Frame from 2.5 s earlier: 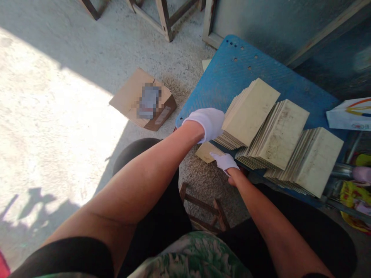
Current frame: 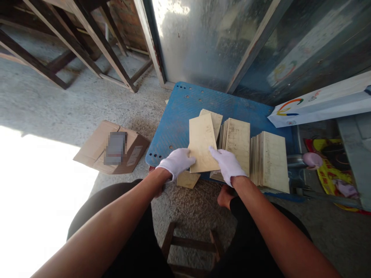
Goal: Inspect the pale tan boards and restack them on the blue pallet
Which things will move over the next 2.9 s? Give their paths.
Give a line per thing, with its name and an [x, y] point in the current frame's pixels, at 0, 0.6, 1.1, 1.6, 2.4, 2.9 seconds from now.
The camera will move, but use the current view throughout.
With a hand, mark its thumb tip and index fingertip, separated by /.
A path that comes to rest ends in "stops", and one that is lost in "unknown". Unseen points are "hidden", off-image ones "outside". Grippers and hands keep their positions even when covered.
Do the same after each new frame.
pale tan board: [203, 144] [185, 144] [190, 159] [192, 164] [179, 183] [181, 184]
left hand: [193, 159]/[192, 162] [175, 124]/[181, 126] [199, 146]/[198, 147] [201, 155]/[199, 155] [192, 159]/[190, 149] [190, 161]/[189, 152]
right hand: [208, 147]/[215, 159] [199, 157]/[198, 161] [207, 146]/[207, 151] [216, 144]/[212, 154] [190, 178]/[191, 181] [190, 180]/[191, 182]

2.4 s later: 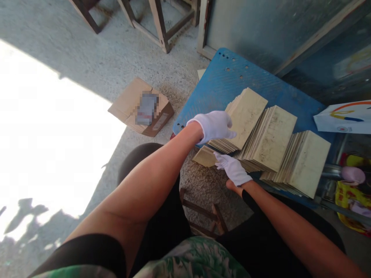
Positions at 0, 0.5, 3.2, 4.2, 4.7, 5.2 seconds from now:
pale tan board: [208, 157] [204, 158] [226, 154] stops
pale tan board: [246, 117] [246, 117] [251, 122] [259, 125] [250, 131] [240, 133]
left hand: [235, 137]/[229, 127] [232, 138]/[228, 129] [251, 125]/[240, 133] [245, 141]/[232, 140] [277, 110]/[262, 107] [255, 120]/[249, 119]

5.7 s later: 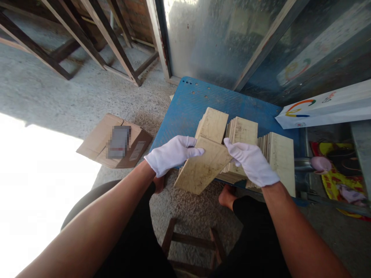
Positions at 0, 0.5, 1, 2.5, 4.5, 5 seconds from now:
pale tan board: [203, 166] [187, 175] [176, 185] [181, 183] [191, 179] [191, 179]
pale tan board: [213, 127] [213, 127] [213, 127] [213, 127] [212, 136] [211, 137]
left hand: [205, 153]/[205, 153] [196, 166]/[195, 164] [188, 165]/[190, 156] [193, 165]/[193, 157] unknown
right hand: [224, 144]/[226, 157] [208, 156]/[210, 164] [195, 175]/[199, 179] [195, 183]/[194, 180] [216, 146]/[214, 153] [209, 145]/[210, 152]

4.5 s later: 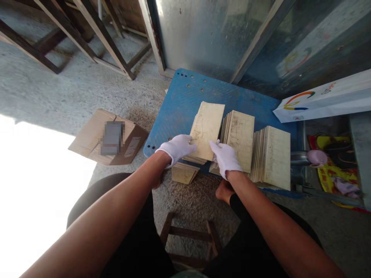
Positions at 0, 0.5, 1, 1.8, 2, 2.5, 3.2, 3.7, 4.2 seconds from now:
pale tan board: [207, 131] [205, 132] [189, 133] [180, 146] [184, 150] [183, 153] [178, 175] [181, 176] [182, 176]
right hand: [210, 141]/[209, 148] [203, 141]/[205, 147] [193, 150]/[190, 151] [208, 132]/[206, 129] [207, 137]/[204, 140] [204, 141]/[205, 147] [186, 169]/[189, 170] [187, 176]/[187, 174] [188, 179]/[187, 178]

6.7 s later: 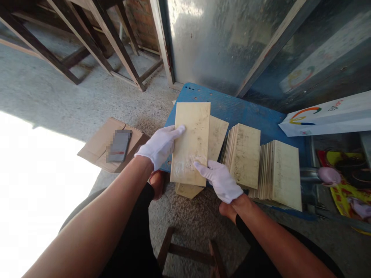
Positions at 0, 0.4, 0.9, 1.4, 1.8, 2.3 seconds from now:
pale tan board: [191, 144] [198, 149] [203, 155] [194, 179] [180, 194] [180, 193]
left hand: [184, 128]/[190, 132] [191, 138]/[190, 143] [198, 149]/[196, 153] [199, 157]/[196, 160] [196, 147]/[194, 151] [196, 150]/[196, 150]
right hand: [197, 163]/[193, 162] [212, 144]/[209, 144] [220, 144]/[223, 146] [216, 166]/[221, 167] [190, 197]/[195, 192] [188, 197]/[189, 190]

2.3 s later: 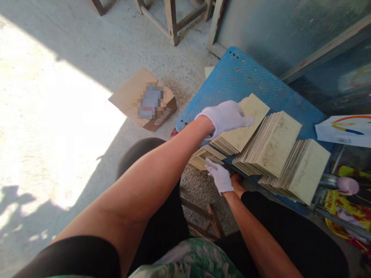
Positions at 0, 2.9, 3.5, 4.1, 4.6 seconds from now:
pale tan board: [203, 160] [246, 165] [246, 165] [246, 165] hidden
pale tan board: [247, 124] [228, 126] [233, 135] [237, 141] [229, 148]
left hand: [251, 122]/[241, 124] [224, 95]/[227, 103] [245, 116]/[236, 120] [248, 129]/[241, 132] [242, 142]/[238, 143]
right hand: [208, 166]/[207, 160] [240, 149]/[228, 147] [262, 135]/[250, 133] [286, 128]/[258, 133] [263, 137]/[247, 143]

